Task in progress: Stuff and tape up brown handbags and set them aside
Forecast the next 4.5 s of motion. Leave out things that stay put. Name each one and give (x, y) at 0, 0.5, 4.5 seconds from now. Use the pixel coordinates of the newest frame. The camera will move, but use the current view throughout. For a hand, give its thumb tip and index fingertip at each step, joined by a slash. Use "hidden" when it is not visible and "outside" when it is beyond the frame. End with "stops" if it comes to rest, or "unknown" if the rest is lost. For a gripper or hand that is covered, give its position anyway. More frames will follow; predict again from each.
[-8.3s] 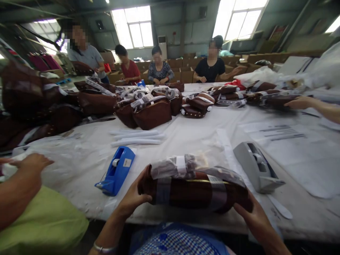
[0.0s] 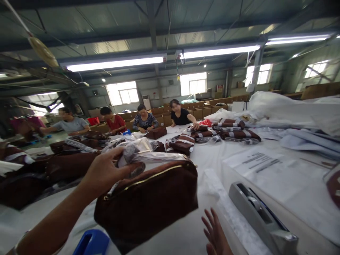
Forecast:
brown handbag with gold zipper: (149, 198) outside outside
left hand: (139, 162)/(130, 151) (162, 210)/(161, 196) outside/(166, 253)

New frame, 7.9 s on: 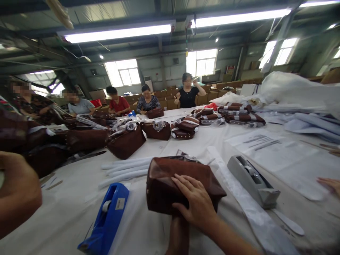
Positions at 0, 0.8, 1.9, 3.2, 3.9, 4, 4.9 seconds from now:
brown handbag with gold zipper: (183, 186) (189, 199) (188, 197) (183, 195) (181, 192) (183, 192) (186, 195)
left hand: (184, 205)/(191, 199) (171, 217)/(179, 219) (177, 202)/(174, 186) (175, 206)/(163, 188) (173, 210)/(159, 191) stops
right hand: (175, 202)/(174, 177) (212, 215)/(199, 213) (188, 204)/(183, 186) (193, 196)/(198, 176) (165, 204)/(165, 181) (165, 203)/(162, 184) (193, 190)/(192, 174)

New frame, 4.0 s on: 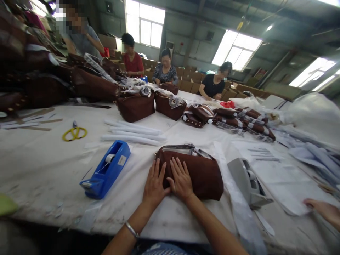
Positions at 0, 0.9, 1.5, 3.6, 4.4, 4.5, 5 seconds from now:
brown handbag with gold zipper: (189, 174) (189, 177) (189, 175) (191, 185) (185, 180) (189, 179) (184, 181)
white foam roll: (130, 140) (130, 140) (130, 140) (130, 140) (130, 141) (127, 139) (143, 128)
left hand: (169, 183)/(165, 164) (171, 183)/(166, 164) (188, 176)/(194, 163) (182, 194)/(192, 182) (180, 192)/(191, 189) (179, 188)/(190, 187) (181, 193)/(190, 188)
right hand: (168, 176)/(173, 159) (198, 175)/(204, 161) (196, 179)/(202, 167) unknown

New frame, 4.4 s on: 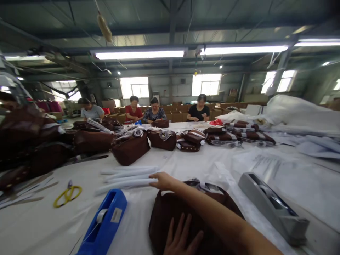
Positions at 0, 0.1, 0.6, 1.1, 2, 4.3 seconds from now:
brown handbag with gold zipper: (194, 220) (198, 216) (192, 222) (196, 213) (197, 217) (199, 221)
white foam roll: (126, 186) (124, 184) (138, 168) outside (205, 254) (204, 248)
left hand: (192, 242)/(202, 231) (191, 236)/(202, 229) (194, 242)/(201, 230) (180, 239)/(202, 228) (184, 245)/(207, 240) (211, 254)/(215, 236)
right hand: (151, 185)/(151, 178) (147, 185)/(148, 178) (163, 177)/(162, 170) outside/(265, 241) outside/(249, 254) (218, 254)/(211, 225)

